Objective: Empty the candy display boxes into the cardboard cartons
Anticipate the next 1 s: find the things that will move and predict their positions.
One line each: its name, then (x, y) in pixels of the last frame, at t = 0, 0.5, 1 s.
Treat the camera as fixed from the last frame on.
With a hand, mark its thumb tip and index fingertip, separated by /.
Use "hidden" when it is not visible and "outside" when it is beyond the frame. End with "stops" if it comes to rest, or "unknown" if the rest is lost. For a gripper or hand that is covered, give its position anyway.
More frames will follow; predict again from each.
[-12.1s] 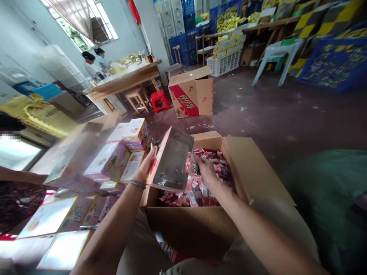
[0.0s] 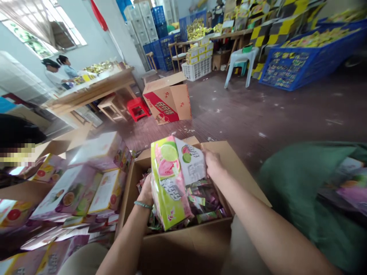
green and pink guava candy box: (175, 177) (169, 172) (163, 166)
right hand: (197, 149)/(199, 154) (184, 164)/(178, 160) (186, 169)/(183, 146)

